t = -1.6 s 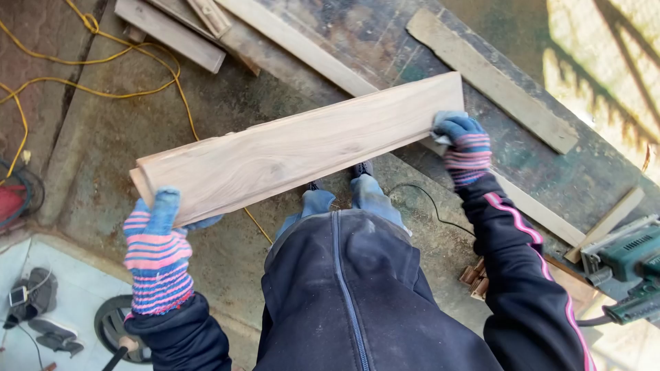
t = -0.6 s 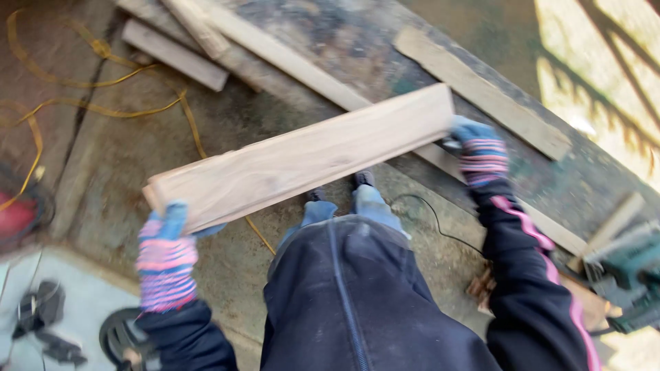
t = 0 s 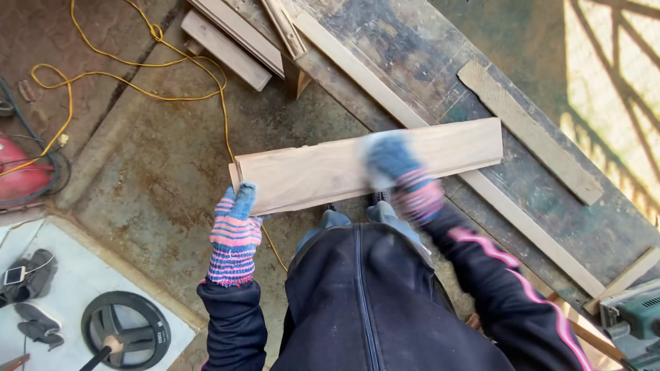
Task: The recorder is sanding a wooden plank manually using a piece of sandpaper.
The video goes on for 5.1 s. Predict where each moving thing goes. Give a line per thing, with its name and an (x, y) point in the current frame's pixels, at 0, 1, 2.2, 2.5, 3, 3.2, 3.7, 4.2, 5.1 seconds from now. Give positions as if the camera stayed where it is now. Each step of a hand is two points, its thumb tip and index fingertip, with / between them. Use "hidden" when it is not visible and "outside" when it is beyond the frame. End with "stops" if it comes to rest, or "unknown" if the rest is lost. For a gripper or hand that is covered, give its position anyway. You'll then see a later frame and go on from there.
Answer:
wide pale wooden plank: (366, 165) (362, 162) (344, 165) (373, 163) (425, 155) (436, 154) (459, 141) (463, 139) (454, 134)
folded gray sandpaper piece: (379, 155) (374, 140) (453, 151) (410, 164) (419, 156) (543, 144) (473, 132) (505, 161) (533, 144)
left hand: (254, 217)/(249, 187) (245, 209)/(255, 185) (243, 181)/(237, 167) (267, 169)/(264, 158) (322, 161)/(312, 152) (335, 161)/(311, 143) (457, 166)/(473, 116) (463, 175)/(466, 115) (459, 172)/(462, 113)
right hand: (398, 180)/(371, 157) (375, 157)/(365, 132) (440, 163)/(446, 141) (417, 175)/(408, 150) (442, 169)/(442, 136) (539, 160)/(537, 135) (461, 152)/(466, 128) (501, 167)/(501, 148) (527, 153)/(527, 139)

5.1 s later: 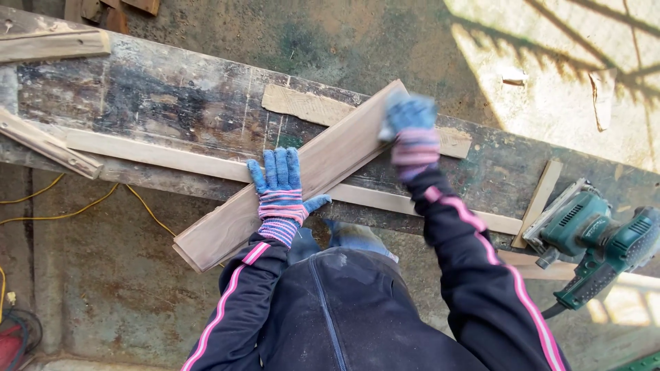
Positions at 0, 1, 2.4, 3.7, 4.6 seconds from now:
wide pale wooden plank: (297, 173) (300, 172) (257, 154) (305, 150) (332, 130)
folded gray sandpaper piece: (399, 113) (391, 89) (529, 206) (363, 116) (408, 94)
left hand: (328, 202)/(290, 149) (327, 201)/(288, 147) (226, 162)/(232, 156) (267, 150)/(247, 126) (282, 143)/(252, 108)
right hand: (397, 128)/(390, 111) (384, 107)/(377, 81) (521, 213)/(539, 201) (359, 134)/(360, 107) (362, 141)/(362, 131)

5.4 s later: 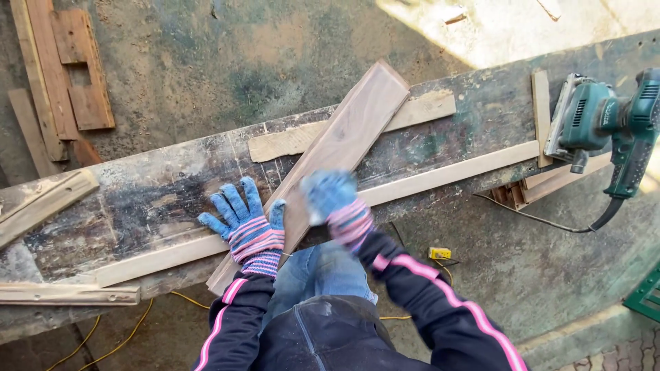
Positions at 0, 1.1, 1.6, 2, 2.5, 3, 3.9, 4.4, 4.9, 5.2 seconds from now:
wide pale wooden plank: (312, 175) (307, 199) (309, 202) (304, 205) (322, 194) (348, 170) (314, 197) (313, 197) (326, 188) (314, 192)
folded gray sandpaper piece: (322, 196) (333, 139) (339, 137) (312, 173) (387, 94) (220, 269) (312, 167) (293, 188) (310, 179) (376, 105)
left hand: (286, 205)/(247, 179) (266, 209)/(233, 192) (264, 209)/(229, 194) (264, 209)/(228, 194) (255, 272)/(224, 289) (290, 257)/(277, 269) (257, 273)/(257, 270) (243, 276)/(243, 271) (250, 270)/(248, 266) (245, 272)/(246, 273)
right hand: (329, 205)/(316, 195) (328, 163)/(326, 155) (336, 159)/(331, 150) (326, 179)/(309, 166) (384, 108)/(378, 104) (235, 287)/(215, 279) (312, 186)/(294, 181) (304, 201)/(282, 196) (326, 184)/(308, 176) (379, 135)/(357, 115)

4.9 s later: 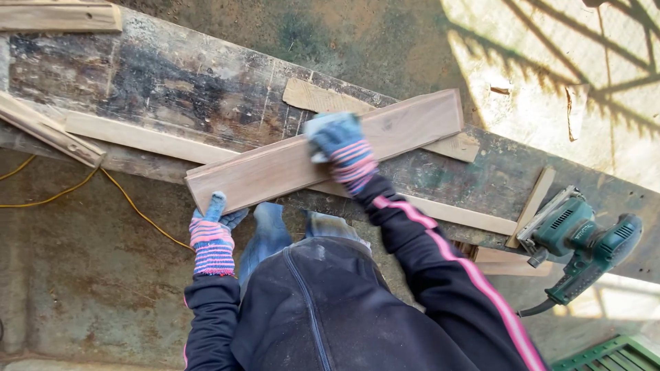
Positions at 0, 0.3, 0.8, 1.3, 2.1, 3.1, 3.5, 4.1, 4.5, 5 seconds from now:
wide pale wooden plank: (328, 154) (317, 151) (350, 141) (350, 144) (329, 158) (331, 153) (341, 151) (349, 150) (338, 147) (300, 170)
folded gray sandpaper piece: (326, 135) (421, 101) (208, 166) (225, 161) (428, 124) (340, 169) (268, 187) (302, 182) (304, 183) (439, 117)
left hand: (218, 193)/(212, 189) (213, 192)/(208, 195) (239, 202)/(233, 192) (239, 192)/(234, 190) (220, 195)/(213, 191) (223, 190)/(215, 191) (226, 195)/(221, 197) (241, 199)/(222, 215) (232, 195)/(228, 201) (192, 239)/(185, 226)
right hand: (337, 148)/(327, 131) (407, 129)/(399, 100) (224, 193)/(196, 173) (237, 184)/(214, 165) (418, 148)/(410, 117) (342, 187)/(322, 177) (284, 201)/(269, 188) (306, 206)/(284, 195) (305, 203)/(292, 188) (434, 126)/(430, 113)

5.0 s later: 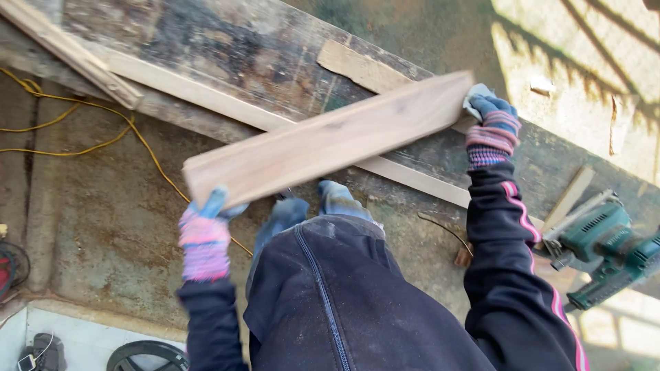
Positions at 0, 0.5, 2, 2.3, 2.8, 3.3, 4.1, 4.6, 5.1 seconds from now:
wide pale wooden plank: (330, 141) (196, 219) (176, 244) (174, 236) (166, 235) (238, 181) (208, 200) (221, 212) (237, 210)
folded gray sandpaper piece: (477, 101) (223, 187) (248, 180) (232, 189) (278, 179) (109, 271) (225, 224) (148, 258) (328, 195)
left hand: (221, 193)/(214, 182) (98, 309)/(80, 301) (68, 308)/(55, 270) (59, 307)/(49, 276) (44, 321)/(24, 287) (120, 263)/(103, 245) (72, 285)/(101, 275) outside/(84, 269) (105, 264)/(95, 241)
right hand: (471, 110)/(468, 96) (241, 219)/(205, 189) (258, 204)/(231, 174) (249, 207)/(218, 190) (293, 199)/(259, 181) (155, 297)/(105, 301) (232, 254)/(197, 249) (165, 291)/(122, 295) (326, 212)/(304, 204)

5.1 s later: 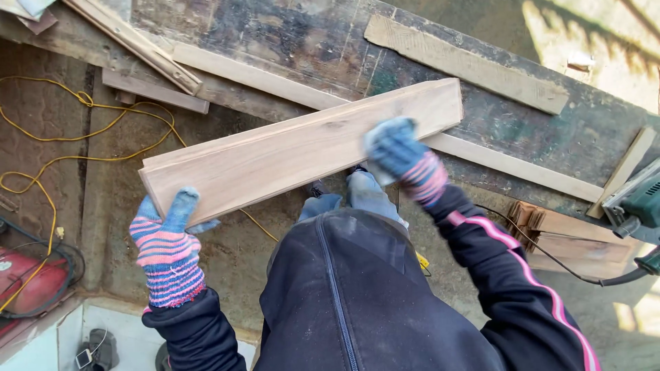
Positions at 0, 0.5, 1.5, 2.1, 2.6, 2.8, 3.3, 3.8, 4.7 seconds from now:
wide pale wooden plank: (307, 151) (311, 154) (339, 157) (314, 169) (390, 108) (420, 93) (431, 84) (424, 89) (407, 95)
folded gray sandpaper piece: (387, 144) (433, 133) (208, 206) (378, 118) (491, 73) (474, 73) (481, 55) (513, 33) (453, 93)
left hand: (192, 193)/(178, 179) (189, 209)/(179, 195) (258, 227)/(245, 205) (218, 233)/(203, 207) (272, 177)/(267, 163) (313, 152)/(305, 145) (332, 144)/(318, 142) (327, 145)/(317, 143) (323, 138)/(309, 134)
right hand: (383, 165)/(365, 153) (423, 150)/(411, 130) (227, 222)/(187, 205) (375, 132)/(365, 112) (484, 95)/(482, 63) (455, 95)/(459, 62) (457, 86)/(450, 58) (491, 55)/(487, 29) (455, 97)/(459, 80)

